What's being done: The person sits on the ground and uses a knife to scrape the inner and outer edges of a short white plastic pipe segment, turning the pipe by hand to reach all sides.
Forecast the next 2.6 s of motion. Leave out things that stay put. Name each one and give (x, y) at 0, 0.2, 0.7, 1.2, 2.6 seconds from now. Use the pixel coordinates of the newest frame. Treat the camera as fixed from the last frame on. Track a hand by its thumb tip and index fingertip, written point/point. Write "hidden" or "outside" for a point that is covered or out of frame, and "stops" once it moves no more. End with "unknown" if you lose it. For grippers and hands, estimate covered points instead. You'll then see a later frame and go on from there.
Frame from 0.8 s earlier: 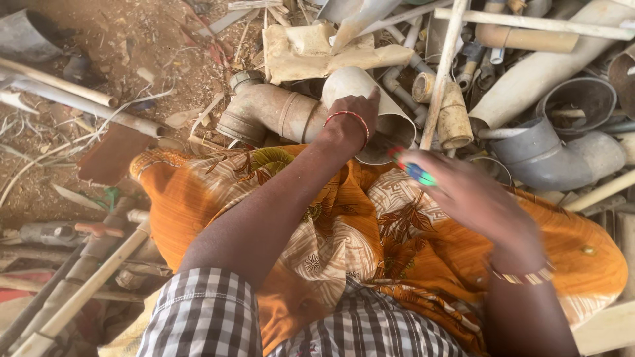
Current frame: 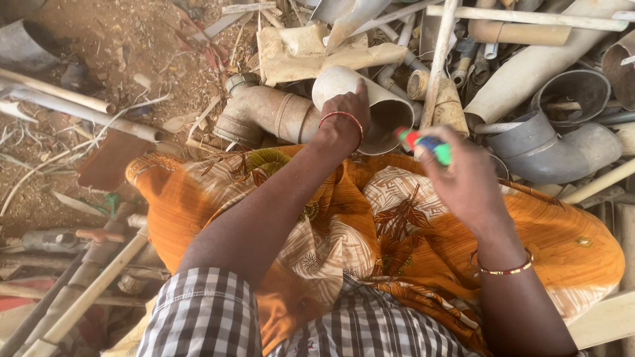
knife with green, blue and red handle: (418, 142) (419, 139) (422, 136) (438, 135) (396, 136)
right hand: (417, 150)/(418, 141) (414, 147)/(416, 139) (419, 143)/(425, 133) (434, 143)/(436, 135) (399, 145)/(404, 130)

